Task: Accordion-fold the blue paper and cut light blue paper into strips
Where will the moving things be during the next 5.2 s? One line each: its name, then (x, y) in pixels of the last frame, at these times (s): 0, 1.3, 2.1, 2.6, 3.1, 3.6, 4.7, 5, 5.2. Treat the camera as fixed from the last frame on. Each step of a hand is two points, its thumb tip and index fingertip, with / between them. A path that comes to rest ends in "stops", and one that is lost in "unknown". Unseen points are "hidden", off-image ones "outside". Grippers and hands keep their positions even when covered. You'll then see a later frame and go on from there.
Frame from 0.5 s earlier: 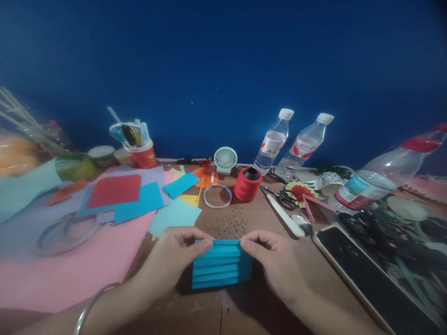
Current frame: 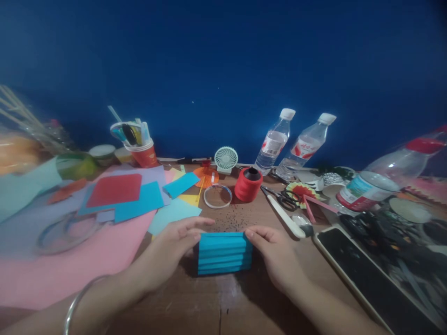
pleated blue paper: (224, 253) (220, 278) (221, 275) (219, 276) (217, 298) (211, 263) (219, 284) stops
left hand: (207, 232)/(215, 226) (213, 246)/(216, 241) (217, 236)/(212, 232) (217, 235)/(211, 233) (220, 247)/(218, 244) (220, 245)/(209, 216) (213, 292)/(236, 274) (214, 288)/(232, 278) (216, 292)/(233, 277)
right hand: (244, 230)/(241, 240) (231, 255)/(224, 244) (231, 251)/(223, 246) (231, 254)/(222, 251) (221, 260)/(225, 259) (230, 245)/(236, 247) (239, 249)/(233, 251) stops

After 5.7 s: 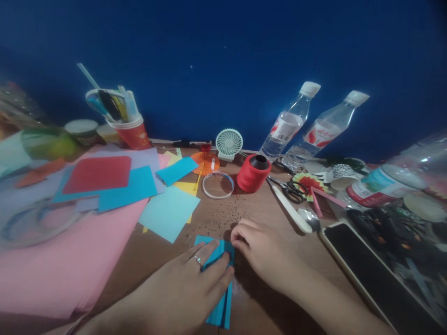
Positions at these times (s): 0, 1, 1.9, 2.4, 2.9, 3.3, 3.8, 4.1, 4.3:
pleated blue paper: (217, 281) (216, 281) (216, 280) (215, 279) (213, 279) (214, 278) (213, 279) (213, 274) (216, 270)
left hand: (217, 290)/(233, 274) (217, 295)/(234, 275) (213, 300)/(234, 277) (203, 302)/(236, 278) (204, 306)/(235, 283) (210, 308)/(234, 297) (216, 318)/(233, 317) (210, 324)/(221, 323) (207, 289)/(214, 308)
right hand: (237, 240)/(236, 245) (238, 242)/(236, 247) (238, 239)/(239, 243) (241, 239)/(238, 240) (236, 250)/(233, 257) (236, 249)/(232, 255) (234, 250)/(233, 254) (237, 252)/(233, 257) (229, 296)/(223, 293)

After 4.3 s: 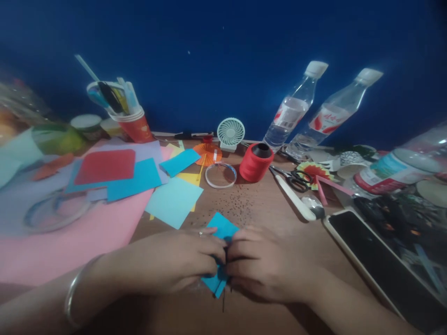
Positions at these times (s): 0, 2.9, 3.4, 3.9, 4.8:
pleated blue paper: (219, 254) (232, 250) (232, 249) (231, 250) (230, 252)
left hand: (210, 270)/(217, 287) (197, 298)/(211, 297) (197, 300)/(210, 295) (197, 301)/(217, 294) unknown
right hand: (231, 277)/(225, 274) (227, 279)/(227, 290) (227, 277)/(226, 286) (228, 278)/(224, 288) (235, 273)/(235, 280)

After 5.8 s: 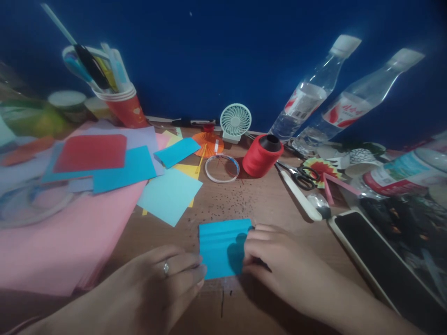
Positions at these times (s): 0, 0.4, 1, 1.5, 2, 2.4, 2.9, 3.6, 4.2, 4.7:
pleated blue paper: (226, 248) (225, 248) (225, 247) (227, 243) (224, 262) (219, 273) (219, 278) (227, 266) (223, 265) (228, 277)
right hand: (247, 265)/(250, 270) (247, 265)/(254, 270) (249, 267)/(247, 278) (247, 265)/(240, 269) (237, 251)/(237, 257) (238, 241)/(231, 241) (243, 254)/(228, 251) (240, 243)/(235, 248) (236, 242)/(230, 243) (237, 253)/(224, 247)

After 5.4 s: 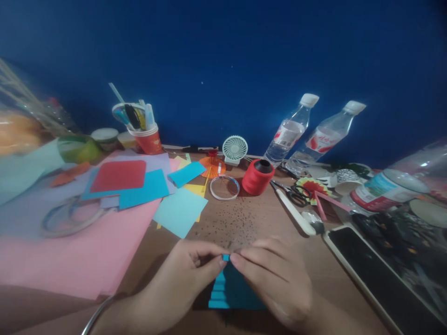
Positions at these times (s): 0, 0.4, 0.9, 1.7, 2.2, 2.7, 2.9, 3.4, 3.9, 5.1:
pleated blue paper: (232, 284) (238, 279) (237, 273) (231, 266) (229, 265) (228, 261) (229, 264) (230, 270) stops
left hand: (231, 260)/(238, 269) (231, 259)/(238, 266) (223, 250)/(226, 235) (219, 237)/(217, 241) (214, 237)/(215, 238) (215, 232)/(217, 234) (215, 236)/(218, 239) (215, 241)/(218, 247) (209, 243)/(210, 254) (198, 252)/(210, 263)
right hand: (249, 270)/(230, 259) (242, 255)/(233, 246) (245, 245)/(241, 240) (249, 241)/(244, 242) (250, 239)/(243, 240) (250, 240)/(256, 244) (250, 241)/(256, 248) (243, 245)/(241, 247) (248, 247)/(242, 251) (250, 252)/(249, 256)

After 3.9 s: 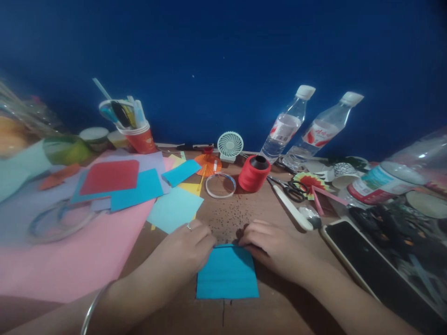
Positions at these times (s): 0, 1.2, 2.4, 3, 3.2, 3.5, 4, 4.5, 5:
pleated blue paper: (227, 272) (227, 271) (226, 272) (228, 271) (227, 271) (224, 272) (224, 274) (227, 280) (226, 284)
left hand: (205, 243)/(206, 254) (193, 253)/(206, 263) (196, 259)/(215, 256) (187, 263)/(209, 262) (203, 260)/(209, 259) (203, 253)/(206, 261) (201, 257)/(212, 263) (213, 262)/(211, 271) (216, 261)/(217, 267)
right hand: (245, 245)/(239, 249) (247, 251)/(246, 254) (238, 255)/(225, 247) (253, 248)/(252, 254) (250, 256)/(252, 257) (238, 248)/(236, 253) (236, 254)/(231, 255) (238, 256)/(232, 258) (238, 260)/(232, 260)

